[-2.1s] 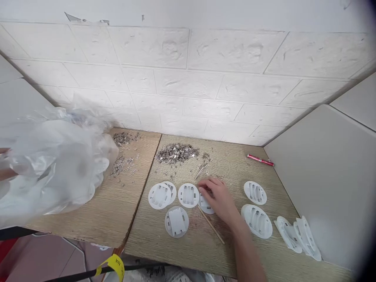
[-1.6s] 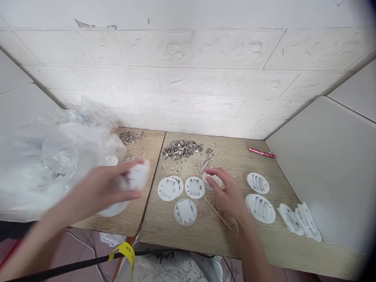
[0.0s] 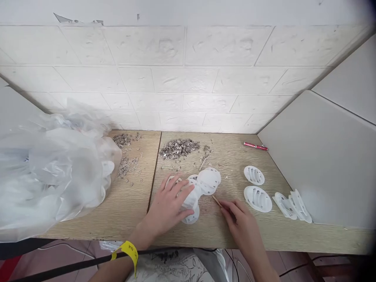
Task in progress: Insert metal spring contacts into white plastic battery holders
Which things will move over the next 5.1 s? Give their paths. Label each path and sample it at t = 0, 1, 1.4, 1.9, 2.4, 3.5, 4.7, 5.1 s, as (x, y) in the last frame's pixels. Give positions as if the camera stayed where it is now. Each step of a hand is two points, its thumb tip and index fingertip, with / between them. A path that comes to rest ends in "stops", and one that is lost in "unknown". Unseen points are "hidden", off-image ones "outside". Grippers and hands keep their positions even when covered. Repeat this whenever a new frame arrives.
thin wooden stick: (219, 204) (207, 165) (203, 153) (200, 154) (229, 147) (245, 173) hidden hidden
round white plastic battery holder: hidden (172, 171) (189, 151) (184, 156) (183, 155) (174, 156) stops
round white plastic battery holder: (209, 180) (212, 188) (209, 187) stops
round white plastic battery holder: (257, 198) (257, 198) (257, 198) (257, 198) (257, 198) (257, 198) (261, 173) (250, 170)
left hand: (193, 209)/(194, 187) (173, 164)/(168, 163) (188, 149)/(187, 144) (184, 154)/(182, 149) (182, 153)/(180, 148) (174, 149)/(175, 149) stops
right hand: (222, 206)/(217, 204) (215, 176)/(211, 176) (205, 154)/(202, 159) (200, 155)/(201, 159) (238, 139)/(230, 130) (242, 166)/(228, 183) (249, 171)/(263, 163) (240, 170)/(253, 164)

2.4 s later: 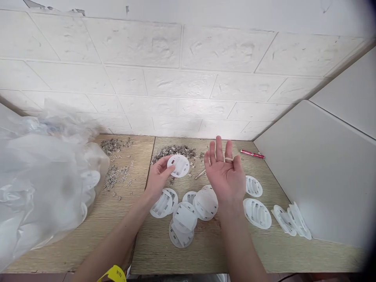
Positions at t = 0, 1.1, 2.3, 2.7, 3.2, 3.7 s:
thin wooden stick: (228, 160) (248, 197) hidden hidden hidden hidden
round white plastic battery holder: (178, 166) (168, 167) stops
round white plastic battery holder: (257, 213) (257, 213) (260, 186) (249, 182) (291, 215) hidden
round white plastic battery holder: (253, 186) (253, 186) (253, 186) (246, 181) (282, 210) hidden
left hand: (176, 164)/(175, 157) (168, 159)/(169, 158) stops
right hand: (237, 151)/(230, 141) (246, 188)/(230, 206) (247, 183)/(261, 174) (238, 181)/(250, 173) (272, 209)/(296, 199) unknown

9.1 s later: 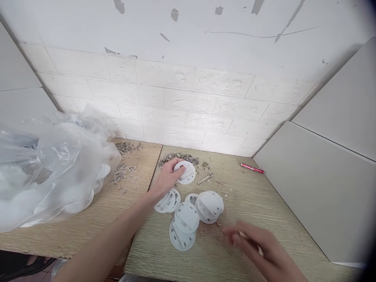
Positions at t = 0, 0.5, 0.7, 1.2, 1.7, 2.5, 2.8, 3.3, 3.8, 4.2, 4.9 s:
thin wooden stick: (250, 241) (201, 173) (212, 169) (211, 170) (211, 171) (218, 171) (215, 171) (214, 169) (214, 170) (209, 171) (209, 171)
round white plastic battery holder: (185, 172) (188, 174) (186, 171) (189, 171) (188, 172) (193, 169) (196, 171) (196, 172) (198, 173) (192, 182) (191, 183)
left hand: (187, 167)/(187, 165) (192, 172)/(191, 163) (190, 165)/(188, 162) (193, 164)/(191, 164) (193, 173)/(191, 163) (196, 171)/(197, 165) (200, 176)/(200, 167) (201, 177)/(202, 168) (202, 184)/(195, 171) (198, 174)/(197, 173) (198, 174)/(197, 174)
right hand: (233, 241)/(226, 246) (194, 166)/(190, 169) (206, 166)/(204, 171) (198, 176)/(196, 177) (203, 168)/(202, 172) (205, 170)/(205, 164) (206, 170)/(202, 169) (206, 171)/(202, 169) (203, 169)/(202, 168) (197, 173)/(196, 174) (198, 173)/(195, 174)

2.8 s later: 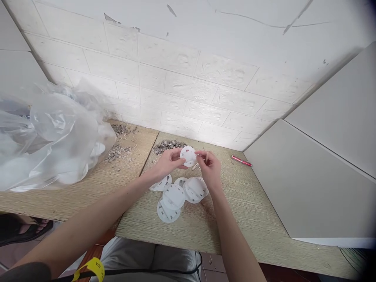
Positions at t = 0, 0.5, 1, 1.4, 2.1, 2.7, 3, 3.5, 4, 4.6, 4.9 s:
thin wooden stick: (206, 157) (206, 156) (206, 156) (201, 157) (200, 157) (194, 162) (197, 161) (198, 158) (199, 156) (205, 154) (199, 159)
round white plastic battery holder: (188, 156) (188, 157) (190, 158) (183, 165) (183, 166) (183, 166) (184, 166) (184, 166) (183, 168) (192, 159) (187, 156)
left hand: (191, 160)/(193, 152) (192, 160)/(194, 153) (193, 167)/(188, 156) (190, 158)/(189, 158) (190, 158)/(189, 159) (186, 156)/(188, 160) (187, 155)/(187, 160) (189, 157)/(189, 159) (189, 161)/(189, 161) (192, 161)/(195, 152) (187, 152)/(190, 153)
right hand: (198, 156)/(194, 154) (198, 157)/(195, 156) (195, 154)/(194, 155) (189, 157)/(188, 159) (190, 157)/(187, 159) (188, 159)/(186, 160) (190, 156)/(190, 161) (189, 158)/(189, 161) (188, 160)/(191, 158) (197, 154)/(197, 154) (195, 155)/(190, 154)

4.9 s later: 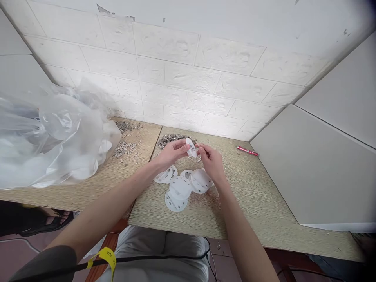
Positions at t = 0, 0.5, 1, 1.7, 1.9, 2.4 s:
thin wooden stick: (203, 150) (199, 153) (198, 156) stops
right hand: (200, 147)/(194, 146) (194, 152)/(190, 150) (195, 152)/(189, 153) stops

